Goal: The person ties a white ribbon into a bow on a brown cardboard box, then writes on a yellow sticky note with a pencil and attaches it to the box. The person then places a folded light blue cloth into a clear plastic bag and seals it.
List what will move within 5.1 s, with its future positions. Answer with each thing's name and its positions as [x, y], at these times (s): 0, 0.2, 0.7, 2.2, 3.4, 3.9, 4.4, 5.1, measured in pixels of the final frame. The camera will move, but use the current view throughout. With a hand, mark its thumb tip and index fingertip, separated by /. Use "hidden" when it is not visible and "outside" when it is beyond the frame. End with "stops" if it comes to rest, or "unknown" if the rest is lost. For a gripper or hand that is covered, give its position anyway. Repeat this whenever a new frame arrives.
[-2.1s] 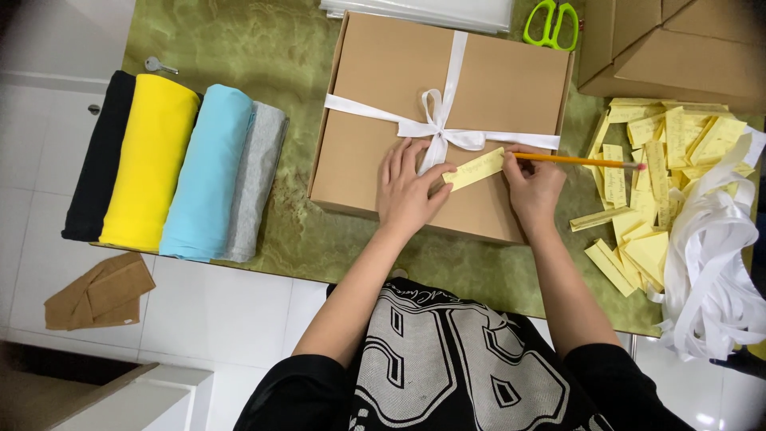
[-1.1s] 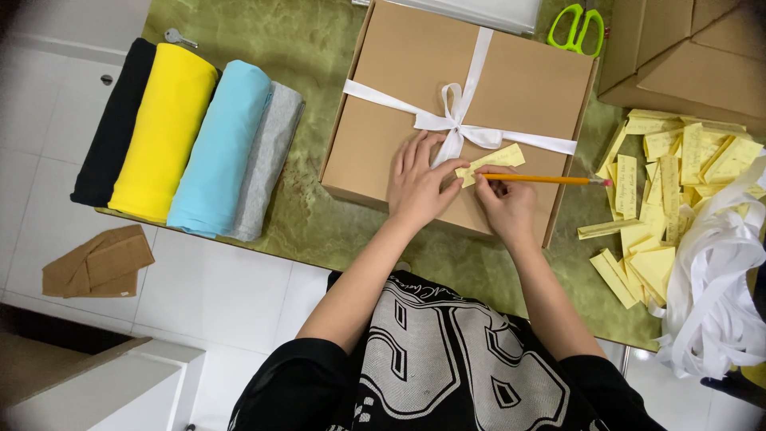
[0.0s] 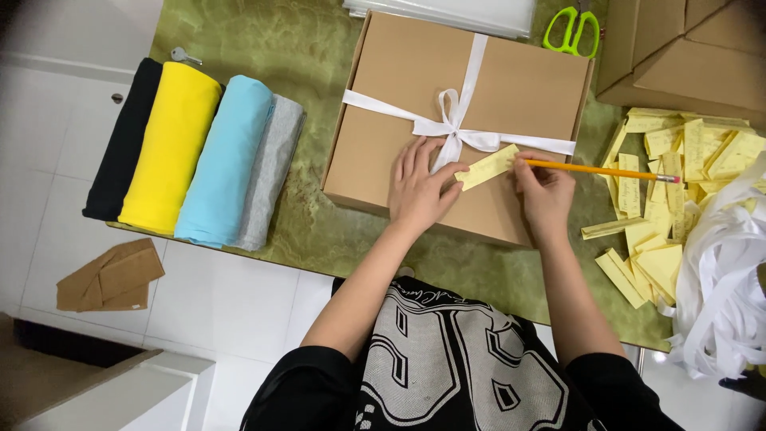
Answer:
orange pencil: [598, 170] [637, 171] [604, 154] [584, 165] [578, 155] [607, 150] [611, 156] [626, 149]
right hand: [517, 163]/[515, 156] [521, 162]/[523, 153] [487, 179]/[488, 171] [495, 172]/[494, 166] [503, 173]/[500, 168] [514, 166]/[510, 160] stops

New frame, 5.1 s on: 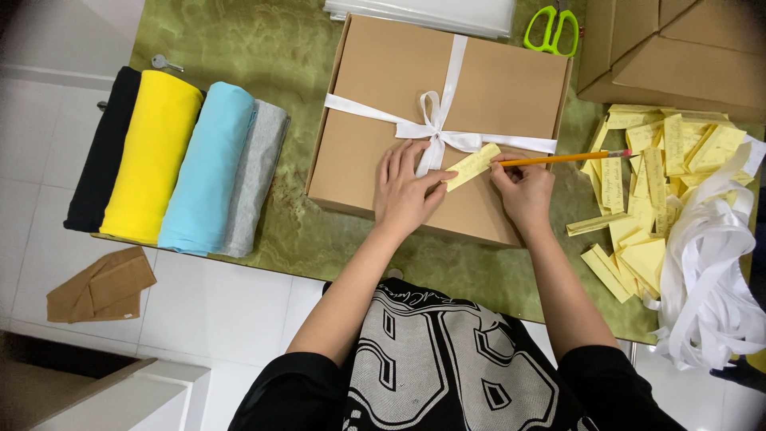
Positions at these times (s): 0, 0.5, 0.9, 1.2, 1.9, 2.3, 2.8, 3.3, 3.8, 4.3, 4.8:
orange pencil: [561, 158] [565, 158] [634, 143] [595, 192] [579, 174] stops
yellow sticky note: [472, 166] [472, 166] [478, 165] [476, 172] [474, 171] [510, 126] [477, 121] [494, 123] [457, 154] [455, 124] [456, 130]
left hand: [444, 187]/[451, 177] [443, 187]/[450, 176] [445, 187]/[454, 175] [442, 187]/[454, 177] [442, 188]/[455, 178] [441, 185]/[434, 166] [424, 172]/[419, 156] [424, 170]/[423, 153] [426, 164]/[418, 169] [421, 170]/[418, 152] [410, 169]/[412, 149]
right hand: [497, 165]/[494, 161] [500, 165]/[497, 161] [568, 159]/[564, 174] [556, 216]/[566, 232] [498, 166]/[507, 158] [541, 125]/[551, 111] [510, 116]/[514, 105] [528, 114]/[526, 105] [484, 136]/[481, 127] [481, 123]/[483, 118] [524, 149]/[534, 132]

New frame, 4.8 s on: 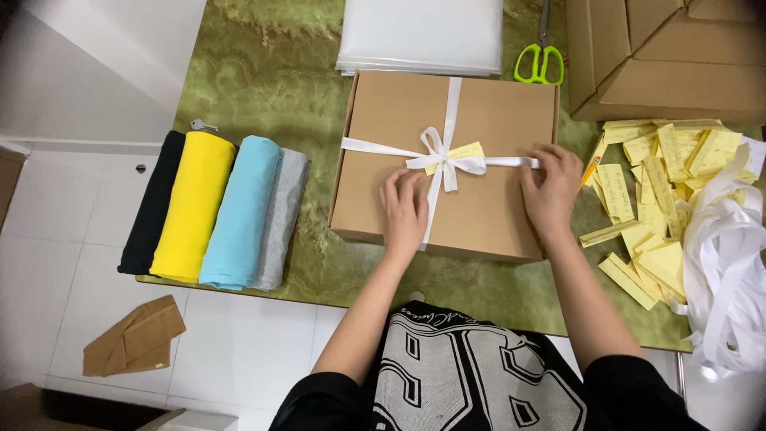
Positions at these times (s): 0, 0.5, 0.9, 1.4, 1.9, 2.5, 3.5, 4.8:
brown cardboard box with white ribbon: [445, 160] [448, 160] [443, 174] [413, 142] [325, 82] [178, 36] [197, 30] [208, 36]
left hand: [421, 196]/[420, 178] [350, 189]/[313, 180] [342, 207]/[330, 219] [283, 214]/[280, 217] [181, 151]/[182, 159] [57, 86]/[63, 105] [136, 84]/[141, 105] [353, 195]/[343, 168]
right hand: [524, 168]/[530, 152] [544, 201]/[540, 203] [545, 217]/[536, 210] [531, 186]/[525, 166] [451, 122]/[444, 119] [282, 44]/[290, 55] [251, 49]/[271, 55] [437, 227]/[462, 199]

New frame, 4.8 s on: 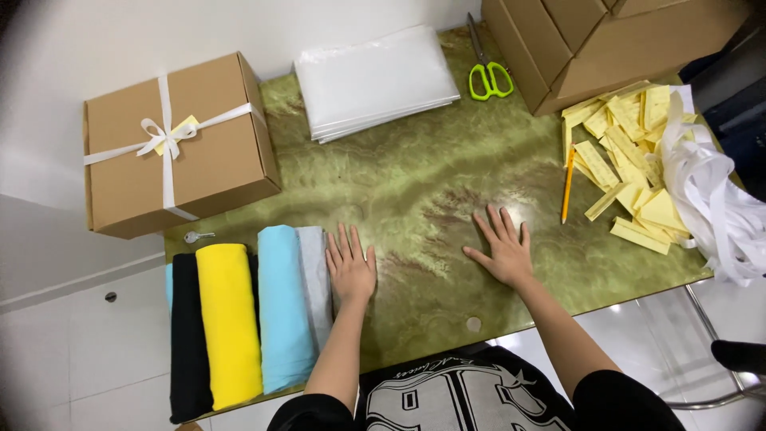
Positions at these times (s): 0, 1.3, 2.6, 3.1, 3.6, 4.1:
clear plastic bag: [373, 79] [373, 79] [412, 173] [423, 142] [424, 192] [435, 224]
left hand: [372, 249]/[353, 227] [342, 153]/[334, 139] [351, 211]/[349, 212] [302, 136]/[300, 127] [362, 236]/[321, 215] [427, 222]/[417, 196]
right hand: [463, 249]/[473, 215] [458, 99]/[467, 90] [494, 175]/[493, 172] [527, 94]/[520, 90] [492, 144]/[488, 148] [426, 216]/[417, 197]

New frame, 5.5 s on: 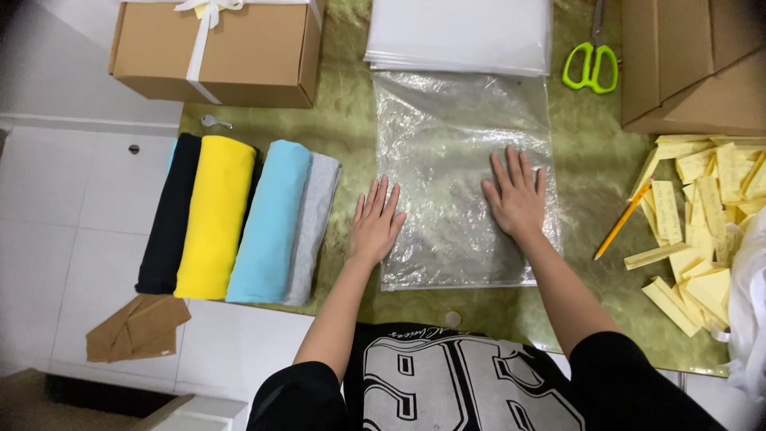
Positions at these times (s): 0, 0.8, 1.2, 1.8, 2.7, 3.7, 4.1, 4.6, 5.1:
clear plastic bag: [463, 180] [471, 183] [470, 186] [468, 185] [460, 198] [442, 219] [436, 222] [482, 150] [440, 135]
left hand: [406, 215]/[399, 186] [380, 249]/[376, 221] [393, 277]/[392, 269] [391, 276]/[389, 278] [378, 296]/[374, 296] [415, 294]/[428, 262] [386, 281]/[404, 248] [437, 254]/[447, 217] [423, 224]/[411, 180]
right hand: [483, 182]/[492, 155] [391, 304]/[394, 287] [392, 286]/[394, 280] [390, 292]/[392, 285] [434, 320]/[440, 300] [430, 289]/[443, 267] [424, 235]/[442, 212] [419, 111]/[457, 60] [432, 228]/[453, 185]

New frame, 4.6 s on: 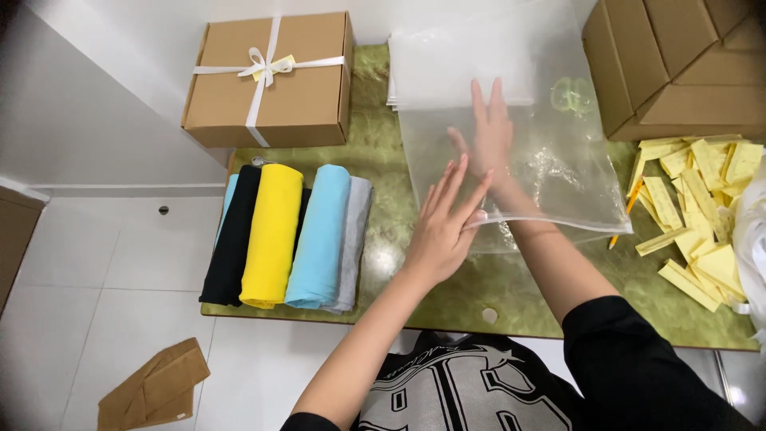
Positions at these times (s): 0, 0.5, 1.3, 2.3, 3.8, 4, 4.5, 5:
clear plastic bag: [505, 134] [461, 146] [466, 151] [459, 149] [468, 135] [477, 143] [473, 156] [497, 159]
rolled light blue cloth: [318, 235] [318, 235] [321, 226] [541, 213] [503, 193] [498, 185] [490, 183] [512, 192]
left hand: [482, 214]/[489, 176] [456, 218]/[442, 183] [344, 222]/[306, 209] [508, 223]/[496, 192] [451, 221]/[467, 196] [469, 224]/[489, 208] [464, 237]/[428, 206] [463, 240]/[425, 217]
right hand: [447, 123]/[475, 80] [461, 230]/[475, 189] [489, 228]/[489, 234] [525, 191]/[543, 190] [516, 151]/[521, 175] [514, 151]/[517, 178] [535, 184]/[548, 187] [529, 220]/[547, 199]

